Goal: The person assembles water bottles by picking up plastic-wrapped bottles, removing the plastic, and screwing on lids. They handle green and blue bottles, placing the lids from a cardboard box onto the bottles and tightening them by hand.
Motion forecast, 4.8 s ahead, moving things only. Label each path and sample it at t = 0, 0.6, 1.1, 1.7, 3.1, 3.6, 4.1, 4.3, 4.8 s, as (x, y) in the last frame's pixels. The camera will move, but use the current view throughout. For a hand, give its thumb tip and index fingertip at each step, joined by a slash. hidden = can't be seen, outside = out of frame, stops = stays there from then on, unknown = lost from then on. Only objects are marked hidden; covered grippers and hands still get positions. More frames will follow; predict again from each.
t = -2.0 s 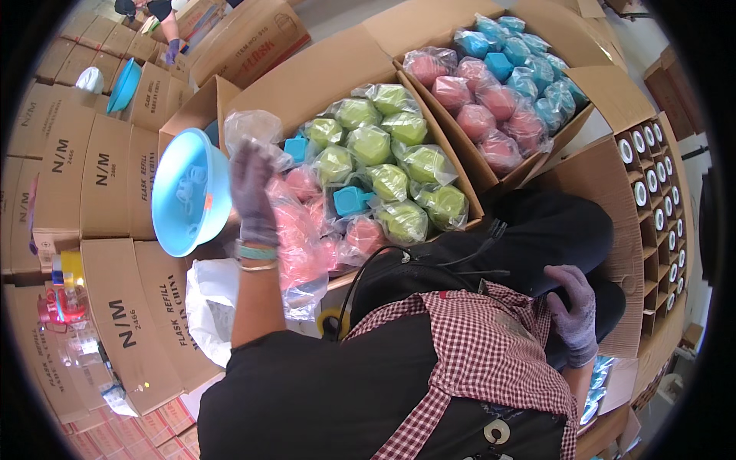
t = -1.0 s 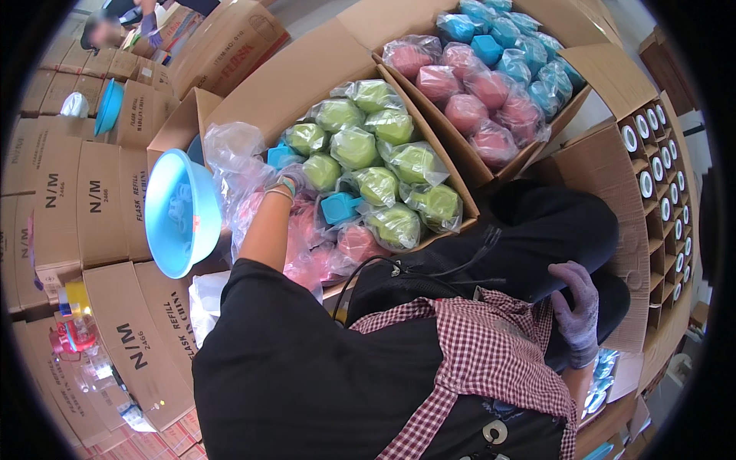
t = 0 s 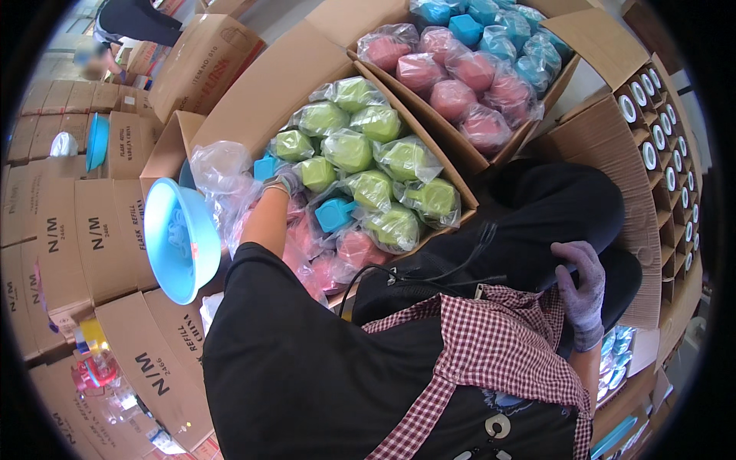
green thermos body: (315, 175) (315, 175) (331, 184) (307, 153) (625, 340) (655, 288) (636, 283) (647, 289) (641, 287)
clear plastic thermos bag: (315, 175) (315, 175) (330, 184) (302, 152) (599, 329) (633, 321) stops
left hand: (311, 180)/(312, 169) (321, 167)/(322, 162) (323, 192)/(317, 192) (274, 153)/(289, 159) (595, 251)/(599, 212) (617, 347)/(658, 302) (639, 288)/(639, 233) (659, 259)/(656, 218) (667, 219)/(655, 198)
right hand: (558, 270)/(556, 249) (557, 271)/(556, 251) (561, 284)/(560, 265) (561, 281)/(559, 261) (638, 260)/(655, 251) (655, 265)/(655, 250) (656, 284)/(639, 255) (651, 294)/(657, 262) (659, 299)/(653, 251)

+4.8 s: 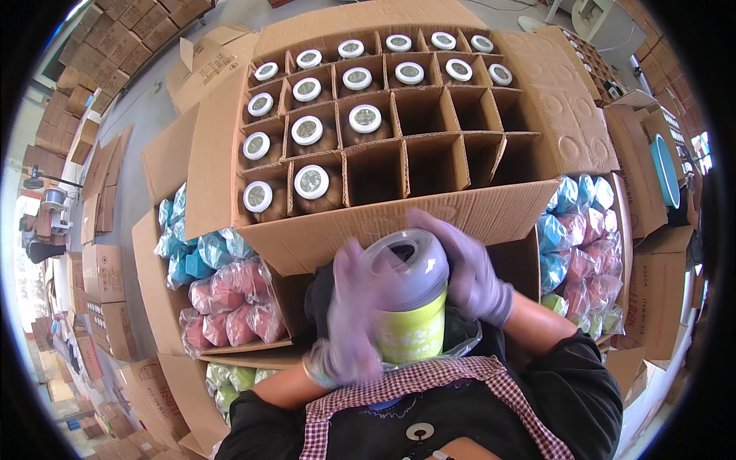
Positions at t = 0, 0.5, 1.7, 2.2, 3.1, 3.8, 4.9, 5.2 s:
gray screw base of green thermos: (405, 267) (314, 177) (248, 231) (278, 262) (400, 269) (391, 269) (394, 263) (395, 271)
silver glass flask liner: (365, 120) hidden (327, 78) (383, 260) hidden hidden hidden hidden
left hand: (322, 283)/(338, 219) (320, 198)/(293, 155) (249, 209)/(268, 155) (317, 219)/(357, 219) (374, 304)/(395, 247) (391, 286)/(371, 237) (328, 271)/(335, 221) (318, 268)/(333, 223)
right hand: (455, 280)/(413, 224) (351, 203)/(331, 142) (453, 78)/outside (449, 364)/(432, 248) (439, 297)/(400, 248) (411, 245)/(395, 250) (439, 267)/(422, 225) (462, 285)/(430, 239)

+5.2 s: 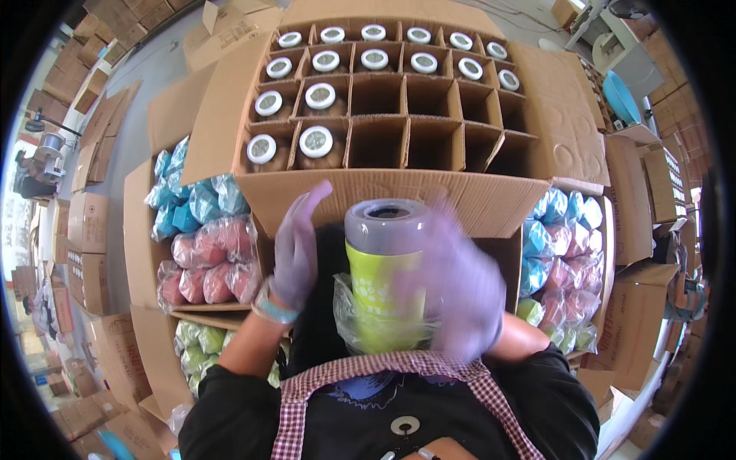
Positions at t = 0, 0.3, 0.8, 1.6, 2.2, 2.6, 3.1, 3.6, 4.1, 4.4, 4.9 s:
green thermos body: (386, 290) (376, 300) (375, 372) (381, 397) (396, 351) (408, 347) (373, 393) (379, 372) (367, 381) outside (337, 374)
gray screw base of green thermos: (385, 224) (377, 226) (436, 353) (451, 366) (458, 305) (470, 309) (439, 369) (419, 314) (406, 325) (398, 441) (234, 366)
clear plastic thermos bag: (385, 325) (385, 325) (365, 377) (366, 407) (354, 372) (361, 366) (358, 409) (361, 416) (350, 394) outside (327, 373)
left hand: (309, 219)/(328, 185) (337, 217)/(336, 209) (388, 296)/(419, 304) (410, 384)/(414, 285) (447, 354)/(413, 303) (446, 364)/(423, 286) (384, 385)/(384, 286) (388, 389)/(350, 305) (320, 396)/(347, 370) outside (233, 363)/(235, 342)
right hand: (449, 246)/(423, 199) (406, 288)/(382, 252) (434, 442)/(383, 440) (434, 383)/(400, 336) (435, 299)/(426, 261) (435, 301)/(426, 260) (451, 405)/(433, 333) (429, 302)/(440, 280) (426, 336)/(420, 306) (480, 403)/(488, 382) (419, 358)/(419, 309)

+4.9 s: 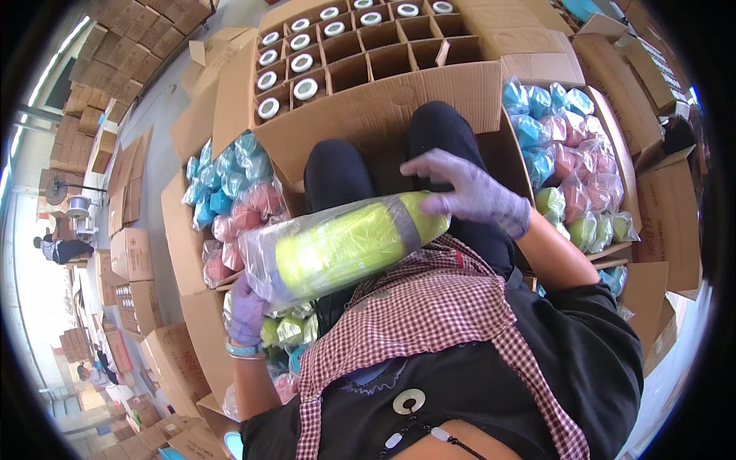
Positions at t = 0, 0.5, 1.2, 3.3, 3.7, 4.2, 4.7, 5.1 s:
green thermos body: (351, 245) (341, 251) (220, 198) (209, 242) stops
gray screw base of green thermos: (262, 263) (273, 304) (204, 260) hidden hidden hidden hidden hidden
clear plastic thermos bag: (343, 247) (336, 253) (220, 198) (209, 242) stops
blue thermos body: hidden hidden hidden (167, 185) (331, 240) (341, 260) (330, 226) (295, 217)
blue thermos cup lid: (220, 202) (220, 202) (220, 202) (350, 74) (433, 156) (428, 221) (441, 197) (431, 199)
gray screw base of blue thermos: hidden hidden hidden hidden hidden (277, 281) (252, 244) (206, 233)
left hand: (268, 283)/(269, 266) (294, 297)/(288, 277) (217, 252)/(213, 243) (169, 199)/(145, 168) (372, 226)/(352, 140) (306, 293)/(277, 256) (287, 254)/(277, 237) (255, 261)/(231, 234)
right hand: (419, 209)/(409, 170) (409, 265)/(388, 206) (235, 194)/(225, 178) (347, 115)/(320, 48) (455, 201)/(404, 113) (436, 257)/(415, 195) (441, 239)/(424, 169) (467, 211)/(418, 154)

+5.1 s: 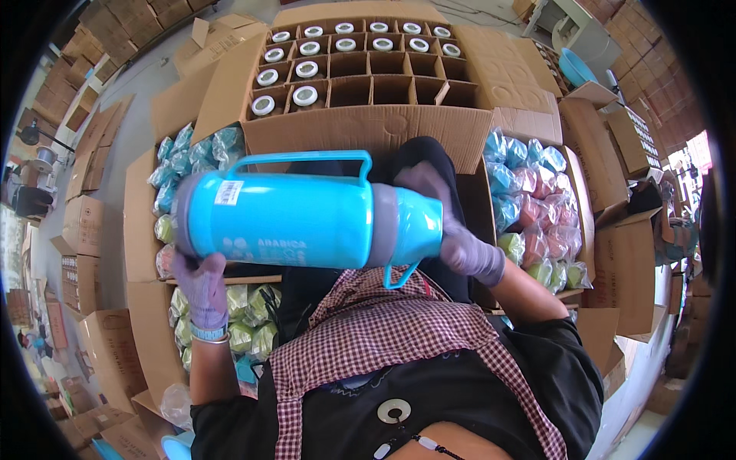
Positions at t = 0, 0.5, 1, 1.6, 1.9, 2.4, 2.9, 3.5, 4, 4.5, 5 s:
blue thermos body: (282, 220) (295, 224) (300, 207) (303, 203) (277, 235) (376, 211) (375, 269) (372, 244) (370, 225) (381, 174) (381, 174)
blue thermos cup lid: (417, 227) (418, 217) (405, 214) (360, 268) hidden hidden hidden hidden hidden hidden hidden
gray screw base of blue thermos: (184, 216) (215, 234) (234, 203) (255, 167) (238, 209) (450, 179) (463, 278) (429, 235) (322, 162) (331, 146) (362, 157)
left hand: (227, 258)/(203, 224) (231, 258)/(226, 231) (258, 233)/(225, 208) (311, 220)/(311, 185) (285, 225)/(281, 211) (324, 281)/(313, 265) (378, 228)/(383, 230) (364, 198)/(369, 199) (296, 147)/(319, 135) (296, 122)/(296, 115) (329, 130)/(355, 129)
right hand: (454, 243)/(410, 182) (469, 225)/(417, 175) (402, 263)/(410, 178) (363, 270)/(326, 268) (335, 292)/(301, 282) (477, 181)/(438, 156) (467, 316)/(454, 237) (436, 248)/(422, 203) (336, 167)/(341, 130) (358, 123)/(349, 106) (452, 54)/(449, 44)

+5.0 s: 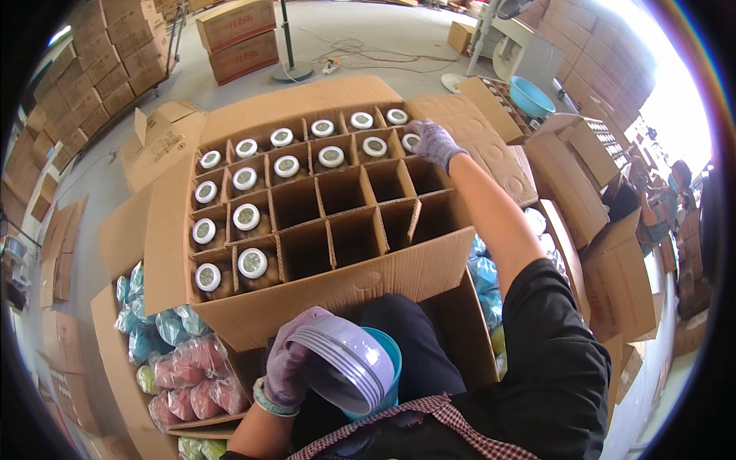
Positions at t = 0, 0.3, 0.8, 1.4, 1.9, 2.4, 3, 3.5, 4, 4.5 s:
silver glass flask liner: (412, 144) (417, 138) (310, 257) (347, 347) (347, 336) hidden hidden hidden hidden hidden
blue thermos body: (379, 374) (379, 374) (379, 374) (379, 374) (379, 374) (361, 386) (374, 387) (356, 386) (330, 426) (377, 447)
gray screw base of blue thermos: (342, 365) (307, 346) (184, 333) (309, 400) (327, 311) (342, 331) (364, 328) (333, 320) (386, 400) outside
left hand: (296, 353)/(321, 314) (271, 325)/(305, 311) (233, 274)/(212, 239) (276, 347)/(329, 316) (323, 340)/(307, 268) (326, 362)/(328, 309) (382, 378)/(355, 315) (305, 346)/(312, 306) (397, 374)/(402, 343) (381, 440)/(390, 374)
right hand: (408, 142)/(403, 128) (416, 129)/(410, 109) (380, 326)/(413, 196) (411, 341)/(388, 302) (350, 311)/(320, 289) (367, 353)/(337, 313) (361, 296)/(330, 299) (372, 354)/(347, 328) outside outside

